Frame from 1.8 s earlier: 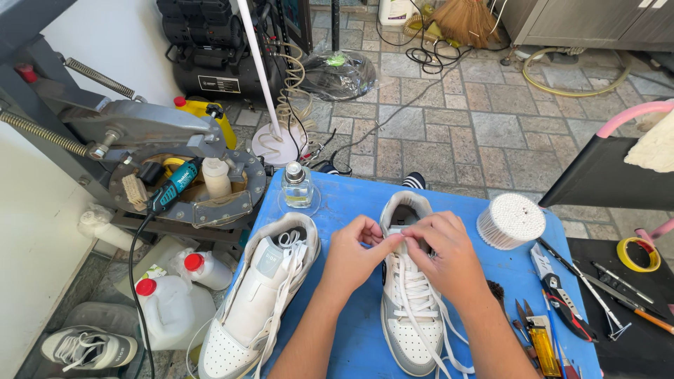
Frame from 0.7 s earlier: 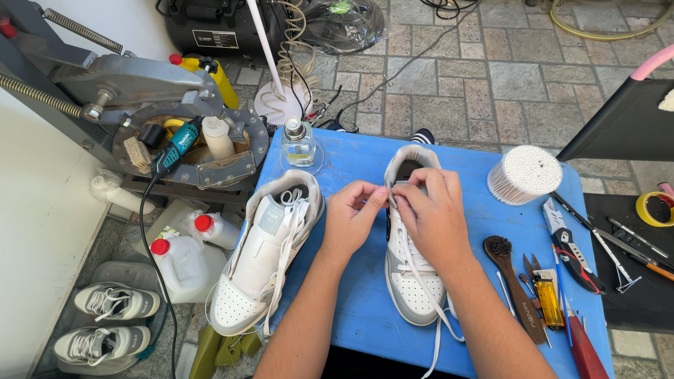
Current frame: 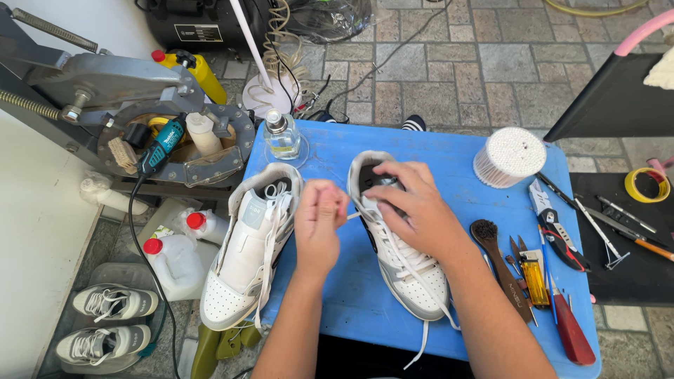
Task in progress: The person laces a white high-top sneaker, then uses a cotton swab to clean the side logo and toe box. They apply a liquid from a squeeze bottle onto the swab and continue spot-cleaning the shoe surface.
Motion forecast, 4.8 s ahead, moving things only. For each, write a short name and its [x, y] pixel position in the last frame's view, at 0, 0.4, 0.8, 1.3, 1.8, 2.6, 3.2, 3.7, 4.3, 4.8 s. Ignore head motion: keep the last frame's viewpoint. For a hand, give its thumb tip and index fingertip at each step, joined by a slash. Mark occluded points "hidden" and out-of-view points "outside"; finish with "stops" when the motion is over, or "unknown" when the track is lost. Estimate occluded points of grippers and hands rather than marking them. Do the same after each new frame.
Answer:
white and grey high-top sneaker: [398, 240] [393, 218] [397, 216] [390, 218] [394, 212] [387, 214] [394, 211] stops
white shoelace: [401, 244] [395, 220] [398, 218] [392, 221] [395, 212] [385, 220] [394, 213] stops
left hand: [334, 192]/[344, 198] [372, 193]/[365, 184] [310, 233]/[316, 245] [361, 185]/[342, 171] [314, 171]/[333, 180] [360, 171]/[363, 170] [365, 172]/[365, 173] [354, 171]/[366, 175] [368, 179]/[363, 171] [372, 197]/[376, 175]
right hand: [383, 210]/[372, 196] [402, 174]/[402, 166] [401, 175]/[401, 169] [395, 177]/[391, 171] [424, 184]/[408, 167] [384, 179]/[383, 169] [400, 169]/[402, 151] [417, 172]/[404, 157] [394, 251]/[415, 238] [425, 295]/[428, 268]

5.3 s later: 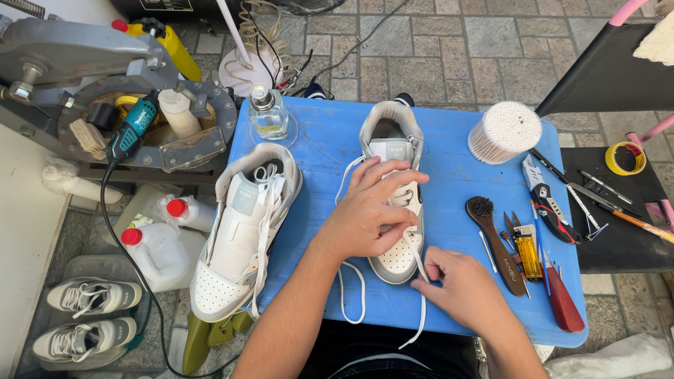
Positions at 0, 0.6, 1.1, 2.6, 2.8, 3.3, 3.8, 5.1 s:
left hand: [405, 232]/[413, 226] [311, 173]/[324, 159] [418, 203]/[407, 184] [409, 159]/[408, 151] [411, 153]/[406, 149] [409, 156]/[409, 151] [409, 158]/[407, 153] [388, 144]/[398, 141]
right hand: [416, 288]/[441, 277] [474, 166]/[493, 176] [402, 193]/[417, 170] [419, 168]/[422, 159] stops

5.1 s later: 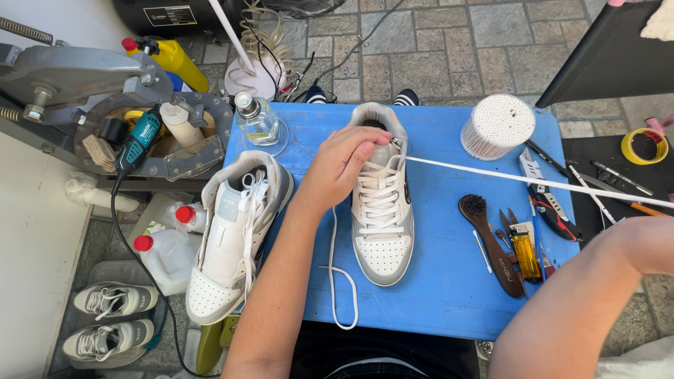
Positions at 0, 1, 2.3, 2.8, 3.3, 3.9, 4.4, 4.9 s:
white shoelace: hidden [384, 198] [389, 193] [386, 189] [384, 191] [386, 186] [389, 190] [386, 185]
left hand: [370, 144]/[382, 139] [392, 148]/[385, 137] [351, 140]/[355, 131] [357, 168]/[353, 178] [342, 161]/[340, 161] [413, 226]/[415, 215] [412, 215]/[384, 202] [327, 169]/[326, 157]

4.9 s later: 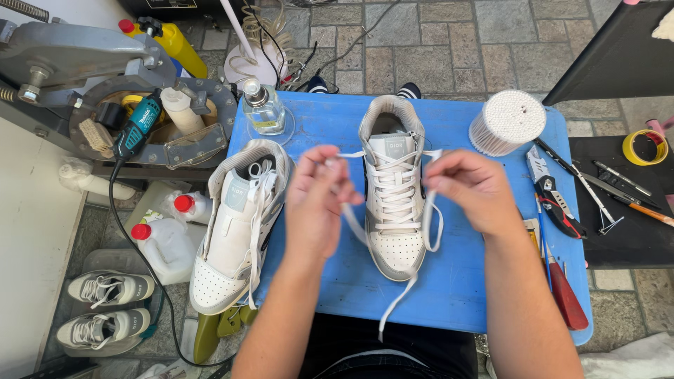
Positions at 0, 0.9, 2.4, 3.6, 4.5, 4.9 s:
left hand: [335, 164]/[333, 151] [427, 149]/[417, 129] [397, 115]/[397, 113] [383, 160]/[372, 154] [397, 179]/[390, 134] [379, 144]/[377, 136]
right hand: [438, 182]/[434, 173] [435, 110]/[431, 103] [431, 145]/[433, 130] [407, 137]/[403, 125] [406, 175]/[407, 141] [400, 173]/[404, 140]

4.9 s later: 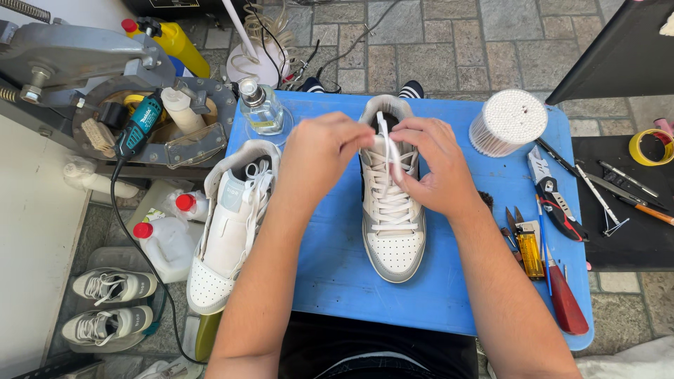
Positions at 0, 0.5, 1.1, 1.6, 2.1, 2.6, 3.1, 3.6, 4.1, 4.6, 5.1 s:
white and grey high-top sneaker: [392, 191] [380, 185] [379, 183] [382, 191] [382, 195] [381, 199] [384, 197] [389, 196] [379, 196] [364, 197] [388, 192]
white shoelace: [391, 178] [379, 180] [380, 182] [384, 182] [383, 192] [383, 198] [383, 198] [383, 198] [383, 198] [361, 192] [355, 191]
left hand: [370, 140]/[368, 132] [374, 134]/[378, 128] [391, 105]/[392, 97] [398, 135]/[387, 137] [386, 129]/[389, 117] [403, 119]/[385, 127] [397, 132]/[387, 130] [393, 145]/[386, 133] [395, 148]/[381, 137] [375, 149]/[371, 144] [369, 135]/[380, 132]
right hand: [392, 169]/[395, 136] [396, 148]/[394, 129] [412, 135]/[404, 120] [418, 132]/[431, 122] [386, 153]/[389, 134] [419, 169]/[417, 156] [499, 228]/[503, 208] [490, 296]/[484, 267] [420, 170]/[410, 148] [395, 168]/[401, 132] [464, 140]/[445, 125]

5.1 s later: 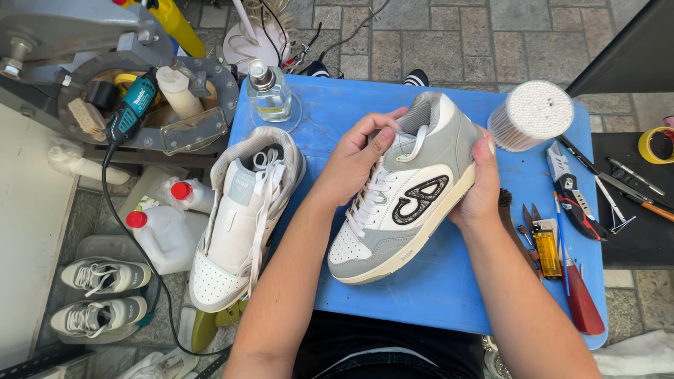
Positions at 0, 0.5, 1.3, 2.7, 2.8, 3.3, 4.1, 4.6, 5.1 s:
white and grey high-top sneaker: [405, 192] [473, 130] [498, 132] [471, 124] [468, 118] [445, 129] [430, 143] [425, 145] [409, 149]
white shoelace: [372, 189] [445, 104] [476, 111] [439, 101] [430, 98] [412, 104] [407, 108] [410, 104] [402, 102]
left hand: [390, 131]/[401, 129] [350, 125]/[361, 109] [426, 179]/[364, 118] [384, 146]/[361, 114] [403, 165]/[374, 115] [411, 194]/[388, 114] [390, 183]/[388, 112] [401, 174]/[374, 110] [401, 169]/[363, 107]
right hand: [489, 140]/[466, 123] [583, 156]/[554, 106] [606, 169]/[578, 107] [559, 147]/[564, 116] [549, 140]/[557, 119] [496, 148]/[514, 130] [507, 183]/[516, 159] [456, 201]/[489, 171] [413, 211]/[456, 182]

